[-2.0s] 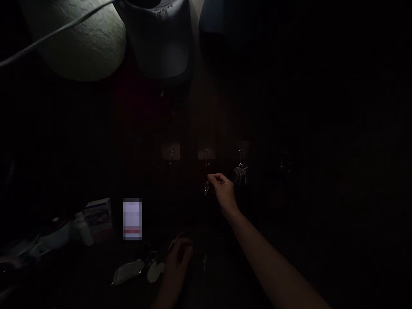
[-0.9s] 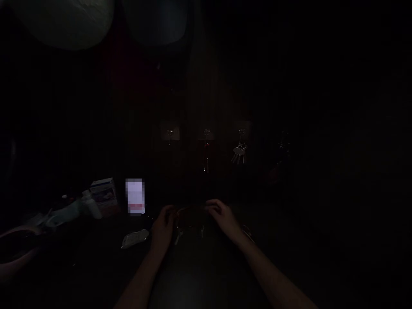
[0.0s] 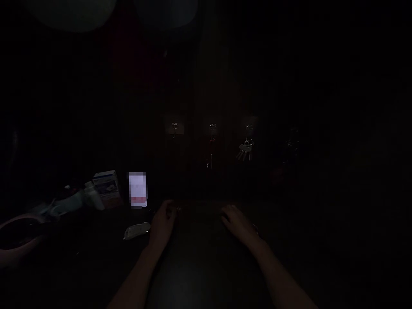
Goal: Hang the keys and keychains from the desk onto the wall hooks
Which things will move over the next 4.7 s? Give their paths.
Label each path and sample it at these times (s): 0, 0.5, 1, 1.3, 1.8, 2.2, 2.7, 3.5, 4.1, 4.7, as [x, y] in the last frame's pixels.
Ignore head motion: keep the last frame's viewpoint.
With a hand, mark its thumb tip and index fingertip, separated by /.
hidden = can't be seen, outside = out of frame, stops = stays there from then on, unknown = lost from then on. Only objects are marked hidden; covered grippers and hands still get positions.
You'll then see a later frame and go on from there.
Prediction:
yellow cord loop keychain: hidden hidden [189, 220] [192, 217] [187, 214] [195, 216] [199, 212] [214, 147] stops
left hand: [176, 208]/[176, 202] [196, 226]/[198, 216] [189, 223]/[190, 219] [188, 214]/[190, 218] [186, 208]/[187, 213] [191, 212]/[192, 216] [197, 220]/[198, 215] [191, 219]/[194, 215] stops
right hand: [223, 217]/[218, 213] [210, 221]/[199, 209] [206, 229]/[195, 224] [212, 223]/[203, 218] [207, 215]/[200, 212] [200, 213]/[199, 215] [205, 202]/[204, 205] [216, 136]/[214, 139] [216, 137]/[211, 137] [214, 162]/[217, 147]

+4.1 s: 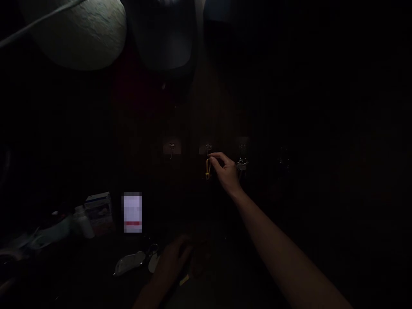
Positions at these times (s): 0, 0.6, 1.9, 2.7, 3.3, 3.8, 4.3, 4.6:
multicolored braided cord: [250, 244] [250, 244] [250, 244] [250, 244] [241, 230] [208, 239] [208, 233] [211, 217]
left hand: [189, 247]/[193, 241] [190, 247]/[193, 242] [198, 281]/[202, 244] [193, 250]/[198, 239] [197, 258]/[199, 250] [201, 258]/[201, 235] [192, 244]/[195, 242] [188, 227]/[190, 219]
right hand: [211, 158]/[207, 158] [212, 182]/[213, 166] [228, 232]/[220, 229] [220, 246]/[210, 234] [241, 230]/[238, 225] [214, 245]/[209, 237] [217, 232]/[218, 227] [227, 214]/[226, 213]

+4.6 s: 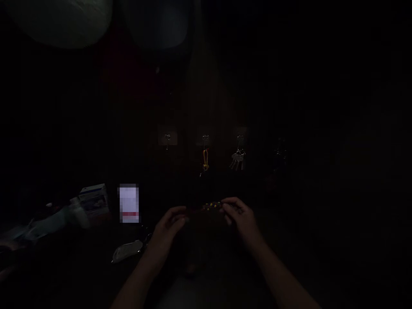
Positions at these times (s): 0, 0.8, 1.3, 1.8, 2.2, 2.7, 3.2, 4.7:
multicolored braided cord: [207, 207] [212, 147] [209, 159] [204, 166] stops
orange-red lanyard: [191, 268] [191, 268] [191, 268] [191, 268] [191, 268] [191, 268] [201, 259] [207, 227]
left hand: [184, 217]/[186, 209] [198, 155]/[200, 146] [203, 170]/[203, 159] [200, 189]/[197, 174] [191, 216]/[191, 208] [192, 253]/[195, 246] [197, 269]/[195, 270] [193, 252]/[197, 235]
right hand: [223, 204]/[222, 203] [227, 166]/[227, 154] [215, 184]/[216, 171] [211, 206]/[209, 192] [213, 222]/[212, 206] [216, 232]/[209, 227] [211, 240]/[203, 241] [214, 210]/[212, 211]

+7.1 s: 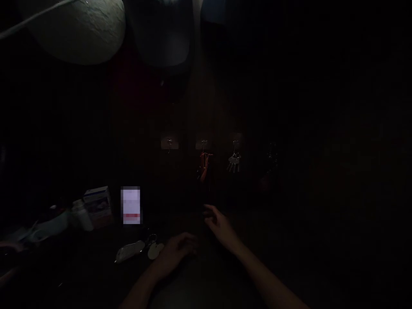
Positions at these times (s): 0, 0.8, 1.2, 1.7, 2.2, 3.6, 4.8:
white Mickey-shaped keychain: [155, 251] [155, 251] [155, 251] [165, 265] [165, 271] stops
black strap keychain: hidden [149, 231] [159, 233] [170, 234] [189, 240] [191, 233] [189, 236]
black car key fob: hidden hidden hidden [169, 247] [189, 252] [195, 259] [195, 259]
left hand: [193, 247]/[198, 241] [189, 244]/[193, 244] [152, 224]/[153, 219] [166, 230]/[170, 227] [185, 250]/[184, 219] [188, 241]/[190, 229] [185, 233]/[188, 232]
right hand: [206, 219]/[203, 206] [206, 235]/[199, 235] [205, 234]/[198, 235] [205, 234]/[198, 235] [201, 235]/[193, 231] [197, 232]/[194, 231] [200, 228]/[197, 228]

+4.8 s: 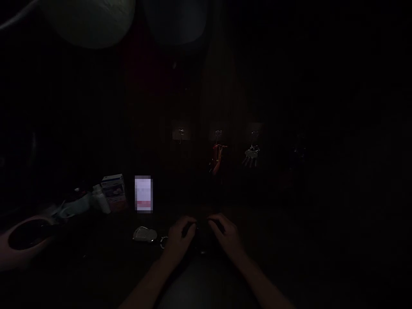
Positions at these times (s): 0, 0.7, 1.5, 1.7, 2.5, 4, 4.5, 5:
black strap keychain: [198, 228] [182, 208] [181, 158] [181, 160] [180, 164] stops
black car key fob: [203, 249] [203, 249] [203, 249] [203, 249] [203, 249] [203, 249] [203, 249] [195, 243]
left hand: [194, 225]/[198, 224] [179, 198]/[182, 200] [178, 147]/[181, 150] [180, 150]/[182, 153] [177, 163]/[179, 163] [189, 242]/[195, 240] [193, 253]/[197, 248] [186, 233]/[189, 232]
right hand: [210, 221]/[207, 221] [212, 223]/[207, 224] [212, 223]/[208, 224] [212, 222]/[208, 225] [212, 222]/[208, 225] [212, 224]/[207, 224] [211, 225]/[206, 226] [205, 230]/[199, 229]

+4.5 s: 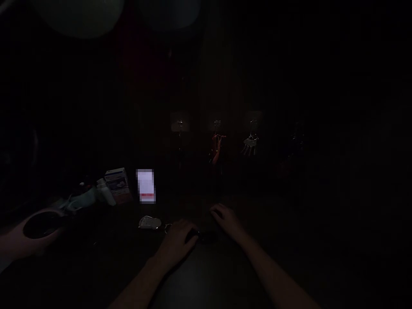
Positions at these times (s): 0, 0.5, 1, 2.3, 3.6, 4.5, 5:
black car key fob: [205, 236] [197, 228] [197, 224] [197, 223] [193, 222] [172, 164] [179, 144]
left hand: [195, 238]/[199, 233] [188, 220]/[191, 219] [193, 222]/[194, 218] [195, 220]/[198, 214] [190, 214]/[191, 217] [172, 158]/[172, 158] [181, 137]/[175, 131]
right hand: [212, 212]/[208, 213] [206, 217]/[200, 215] [200, 221]/[197, 223] [203, 215]/[201, 215] [205, 213]/[205, 218] stops

